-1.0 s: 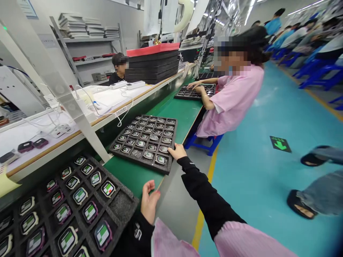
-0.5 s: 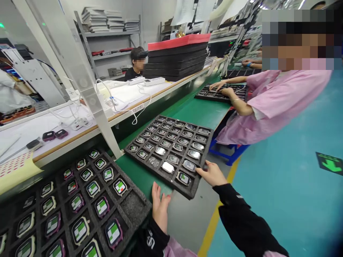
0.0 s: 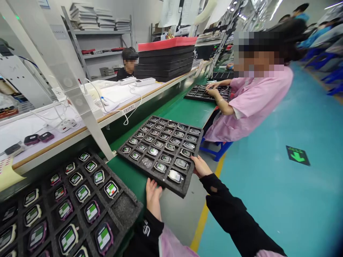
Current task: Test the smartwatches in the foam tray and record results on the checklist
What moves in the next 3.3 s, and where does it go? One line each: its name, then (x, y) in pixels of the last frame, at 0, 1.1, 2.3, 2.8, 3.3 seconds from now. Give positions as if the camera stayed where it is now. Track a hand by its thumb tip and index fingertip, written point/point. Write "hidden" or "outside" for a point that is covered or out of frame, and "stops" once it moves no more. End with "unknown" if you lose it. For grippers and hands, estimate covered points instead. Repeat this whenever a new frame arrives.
black foam tray of silver smartwatches: (162, 147) hidden outside (61, 236) (49, 246)

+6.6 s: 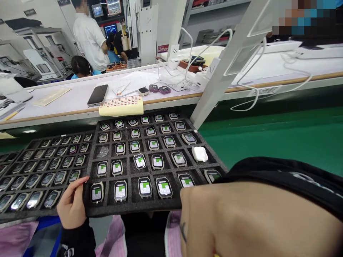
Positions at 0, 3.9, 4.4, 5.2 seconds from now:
left hand: (81, 183)/(85, 179) (79, 192)/(82, 179) (88, 193)/(89, 183) (88, 195)/(93, 187)

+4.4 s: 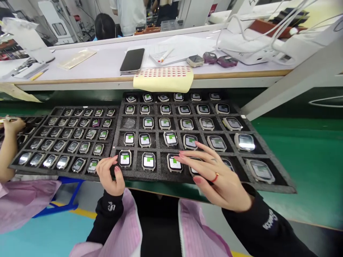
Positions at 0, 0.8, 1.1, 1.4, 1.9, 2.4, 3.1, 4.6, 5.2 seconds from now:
left hand: (116, 166)/(117, 157) (115, 168)/(120, 162) (115, 170)/(120, 161) (116, 169)/(121, 161) (116, 173)/(123, 161) (115, 174)/(121, 162) (116, 174)/(123, 162) (121, 165)/(122, 156) (116, 174)/(121, 162)
right hand: (192, 174)/(179, 157) (175, 173)/(156, 161) (157, 173)/(143, 164) (161, 172)/(143, 160) (166, 171)/(147, 158) (163, 174)/(145, 163) (165, 174)/(147, 162) (156, 175)/(141, 163) (164, 173)/(147, 159)

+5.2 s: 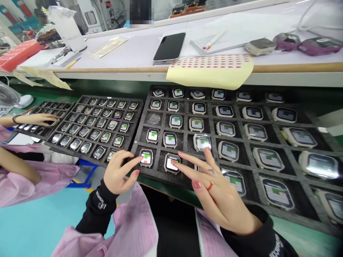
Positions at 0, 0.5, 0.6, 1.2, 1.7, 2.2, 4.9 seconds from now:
right hand: (192, 179)/(175, 161) (189, 179)/(172, 162) (187, 180)/(171, 162) (189, 180)/(171, 162) (187, 180)/(170, 163) (187, 180)/(170, 161) (280, 199)/(259, 178)

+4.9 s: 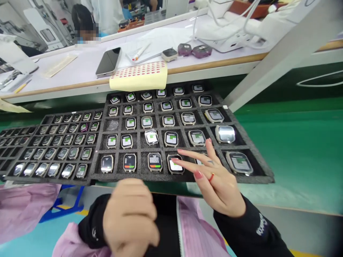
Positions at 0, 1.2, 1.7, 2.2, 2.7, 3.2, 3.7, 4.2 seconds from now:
right hand: (194, 171)/(175, 160) (229, 172)/(209, 158) (294, 176)/(258, 161) unknown

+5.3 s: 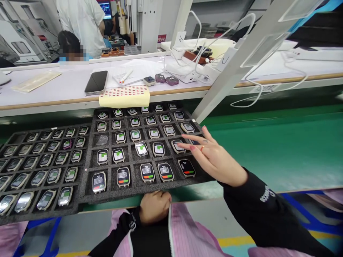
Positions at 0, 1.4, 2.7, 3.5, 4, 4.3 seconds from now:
left hand: (165, 199)/(168, 202) (165, 201)/(166, 202) (166, 201)/(165, 202) (166, 200)/(165, 203) (166, 201)/(165, 202) (161, 201)/(160, 202)
right hand: (191, 148)/(180, 155) (142, 156)/(134, 141) (143, 156)/(135, 142) (165, 153)/(154, 151) (140, 152)/(132, 154) (120, 162)/(113, 161)

